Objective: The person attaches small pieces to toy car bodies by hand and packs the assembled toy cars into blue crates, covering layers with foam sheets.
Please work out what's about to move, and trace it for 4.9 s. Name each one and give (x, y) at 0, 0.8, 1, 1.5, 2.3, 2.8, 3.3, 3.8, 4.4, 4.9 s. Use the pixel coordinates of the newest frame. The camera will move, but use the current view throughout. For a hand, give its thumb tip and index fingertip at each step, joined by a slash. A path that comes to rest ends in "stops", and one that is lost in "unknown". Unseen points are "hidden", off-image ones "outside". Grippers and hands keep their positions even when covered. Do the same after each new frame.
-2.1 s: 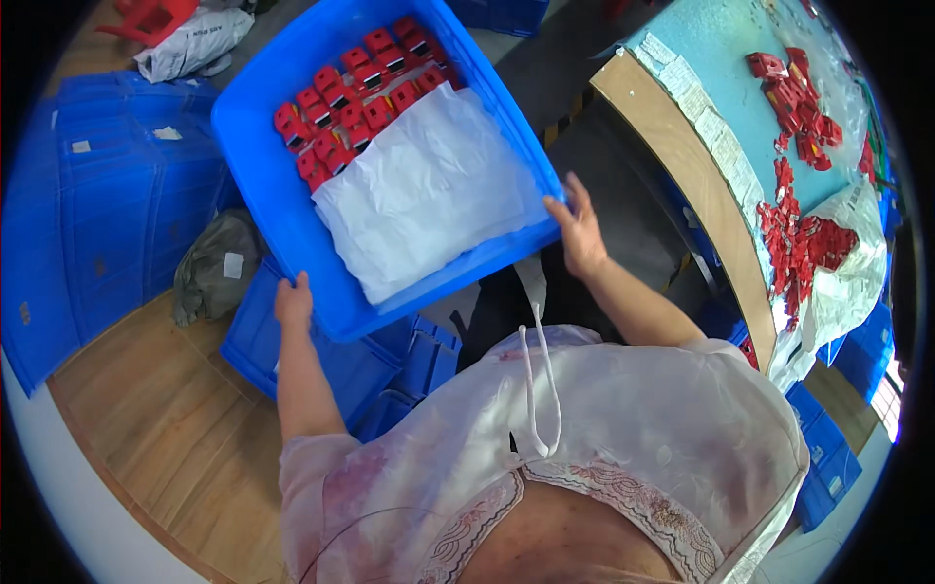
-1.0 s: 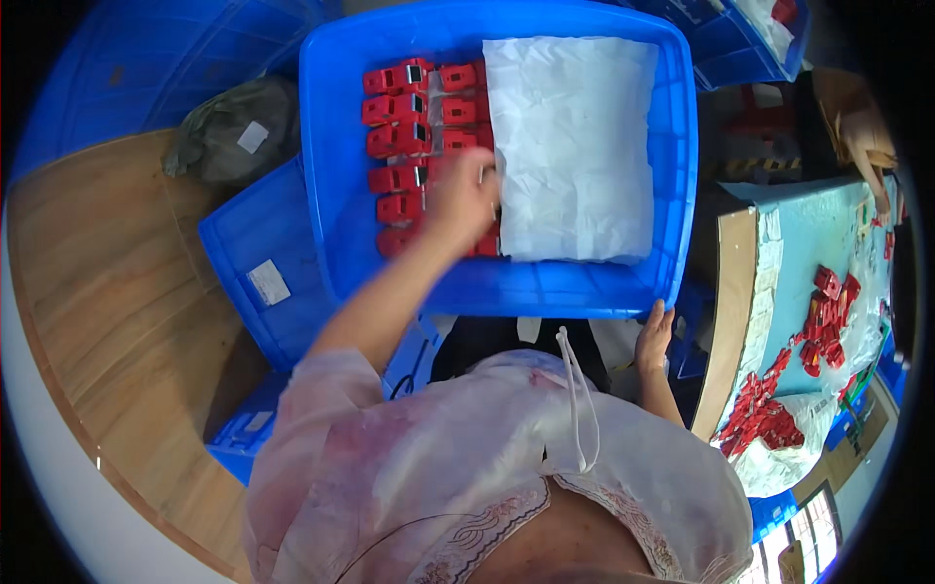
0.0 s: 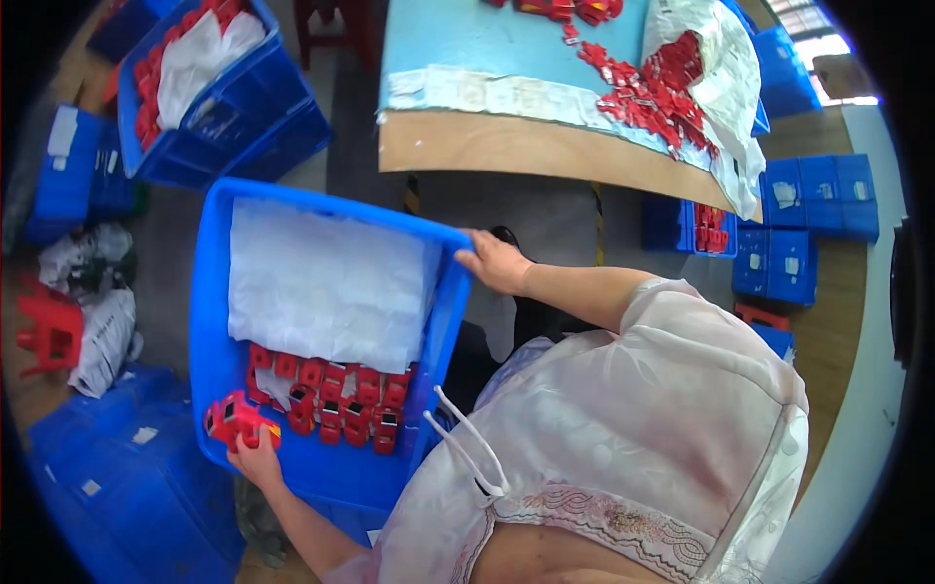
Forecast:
blue crate with foam sheet and toy cars: (324, 339) (302, 347) stops
pair of red toy car bodies: (241, 420) (476, 208) (497, 189) (536, 119) (575, 70) (595, 81) (588, 89) (575, 99) (549, 103) (561, 87)
small red plastic piece: hidden (567, 30) (566, 34) (574, 29) (625, 43) (598, 55) hidden hidden hidden hidden
small red plastic piece: hidden hidden hidden hidden (579, 35) (579, 35) (579, 35) (579, 35) (554, 43) (566, 23)
left hand: (264, 429)/(241, 429) (490, 236)/(463, 211) (510, 212)/(481, 192) (524, 138)/(517, 106) (557, 77)/(550, 54) (596, 86)/(569, 72) (594, 93)/(567, 82) (569, 98)/(568, 91) (536, 107)/(538, 97) (544, 84)/(546, 75)
right hand: (460, 255)/(461, 233) (573, 64)/(567, 56) (560, 30)/(567, 28) (566, 39)/(561, 27) (614, 62)/(610, 52) (590, 85)/(587, 71) (577, 96)/(556, 36) (559, 114)/(536, 63) (548, 56)/(540, 47) (563, 31)/(556, 28)

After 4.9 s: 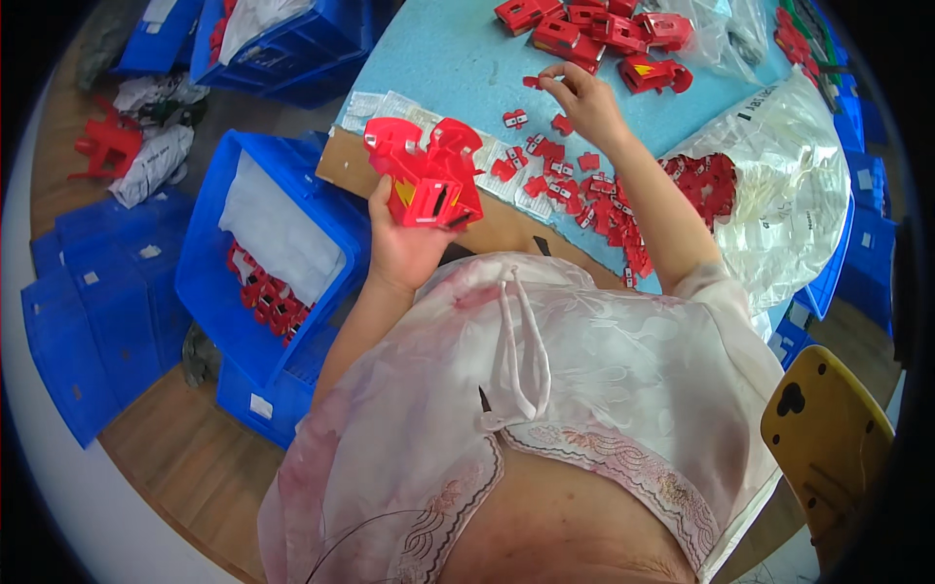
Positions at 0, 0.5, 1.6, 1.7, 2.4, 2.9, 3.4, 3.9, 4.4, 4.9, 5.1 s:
pair of red toy car bodies: (425, 172) (447, 183) (435, 209) (431, 200) (454, 163) (479, 142) (483, 115) outside outside stops
small red plastic piece: (533, 82) (480, 160) (439, 185) hidden hidden hidden hidden hidden hidden hidden hidden
red toy car body with yellow decal: (654, 73) (654, 73) (654, 73) (654, 73) (654, 73) (654, 73) (654, 73) (658, 85) (644, 63) (637, 56) (637, 56)
left hand: (383, 174)/(431, 151) (417, 187)/(457, 168) (422, 216)/(453, 187) (415, 211)/(455, 187) (432, 143)/(476, 140) (463, 108)/(510, 128) (471, 80)/(510, 101) outside outside (504, 23)/(481, 4) (428, 69)/(413, 46)
right hand: (545, 87)/(543, 80) (483, 164)/(488, 143) (444, 205)/(437, 180) (439, 193)/(424, 153) (452, 142)/(453, 90) (481, 117)/(482, 70) (495, 101)/(495, 47) (643, 83)/(683, 103) (615, 52)/(652, 68) (524, 9)/outside unknown

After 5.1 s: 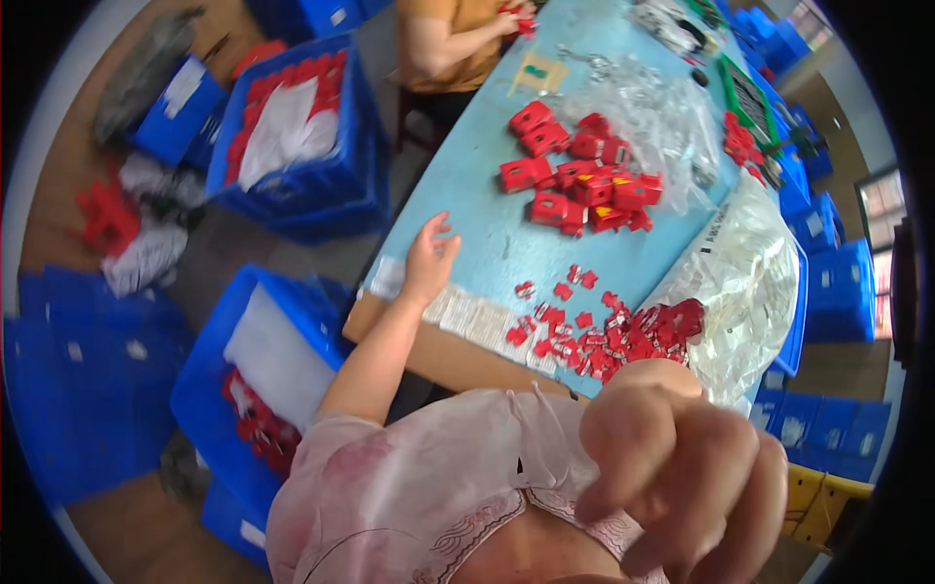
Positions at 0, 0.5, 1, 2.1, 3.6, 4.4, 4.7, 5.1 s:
pair of red toy car bodies: hidden (249, 453) (256, 432) (251, 429) (434, 309) (445, 335) (454, 343) (462, 348)
small red plastic piece: (524, 289) (524, 289) (524, 289) (524, 289) (518, 270) (465, 325) (469, 312) hidden
left hand: (453, 241)/(438, 215) (265, 463)/(256, 458) (261, 450)/(254, 440) (261, 450)/(248, 436) (436, 341)/(419, 311) (407, 349)/(450, 312) (429, 356)/(460, 321) (445, 360)/(459, 327)
right hand: (684, 583)/(650, 568) outside (181, 528)/(194, 531) (189, 571)/(196, 570) (516, 278)/(517, 269) (464, 336)/(459, 323) (466, 332)/(472, 296) (468, 336)/(478, 280)

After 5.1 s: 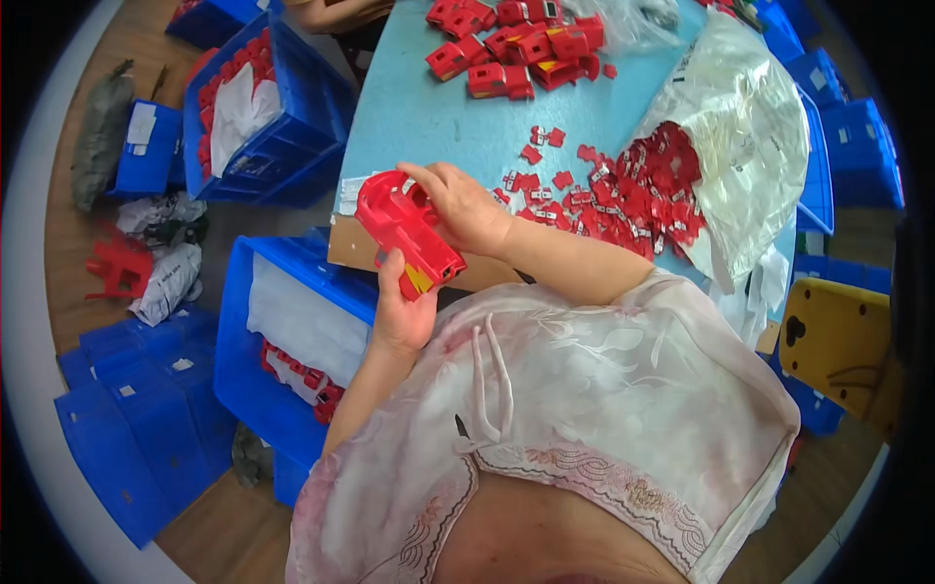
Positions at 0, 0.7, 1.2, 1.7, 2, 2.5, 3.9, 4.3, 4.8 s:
pair of red toy car bodies: (409, 232) (426, 223) (409, 215) (421, 228) (434, 243) (449, 252) (507, 22) hidden hidden
small red plastic piece: (538, 136) (538, 138) (515, 134) (404, 199) hidden hidden hidden hidden hidden
small red plastic piece: hidden hidden hidden (536, 132) (536, 132) (536, 132) (541, 123) (564, 126) (453, 195)
left hand: (386, 246)/(406, 214) (388, 227)/(428, 208) (353, 228)/(409, 198) (395, 233)/(438, 211) (409, 241)/(443, 219) (429, 245)/(455, 227) (517, 46)/(493, 14) (411, 192)/(383, 157) (340, 429)/(323, 417)
right hand: (424, 223)/(406, 162) (547, 143)/(534, 128) (525, 138)/(518, 132) (420, 229)/(416, 213) (418, 233)/(389, 174) (436, 237)/(416, 179) (544, 150)/(539, 132) (571, 127)/(564, 114) (467, 189)/(465, 180)

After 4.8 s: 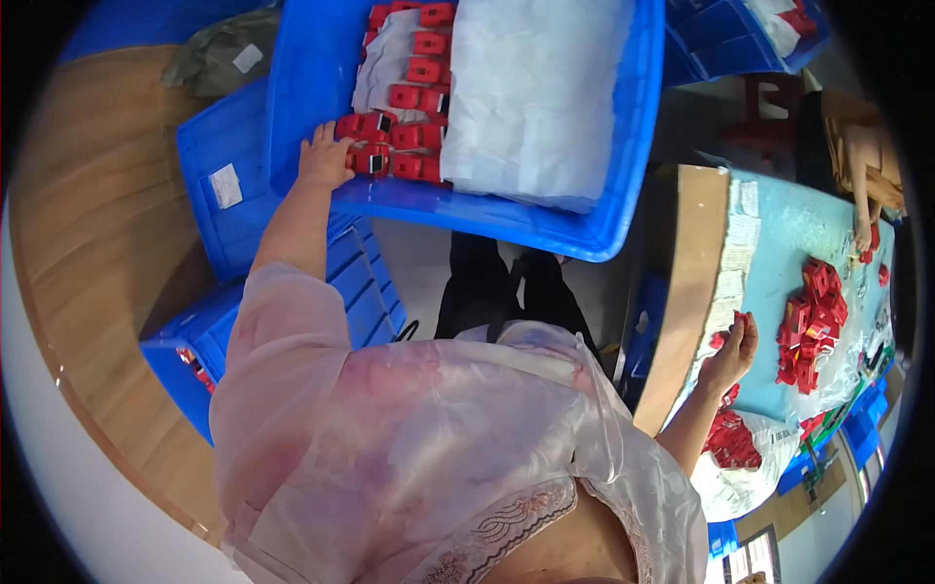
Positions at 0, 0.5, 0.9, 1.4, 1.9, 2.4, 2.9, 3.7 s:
pair of red toy car bodies: (364, 143) (367, 139) (359, 138) (443, 172) (728, 436) (746, 452) (755, 430) (793, 439)
small red plastic piece: (741, 317) (692, 294) (680, 292) (619, 255) (736, 371) hidden hidden hidden
left hand: (350, 168)/(352, 133) (350, 170)/(367, 144) (345, 169)/(355, 149) (354, 131)/(433, 125) (613, 266)/(645, 266) (679, 305)/(682, 300) (707, 312)/(700, 307) (749, 318)/(744, 318)
right hand: (741, 323)/(744, 313) (698, 298)/(700, 288) (683, 296)/(688, 286) (608, 228)/(616, 211) (666, 303)/(693, 285) (685, 309)/(756, 298) (693, 323)/(739, 307) (765, 362)/(773, 356)

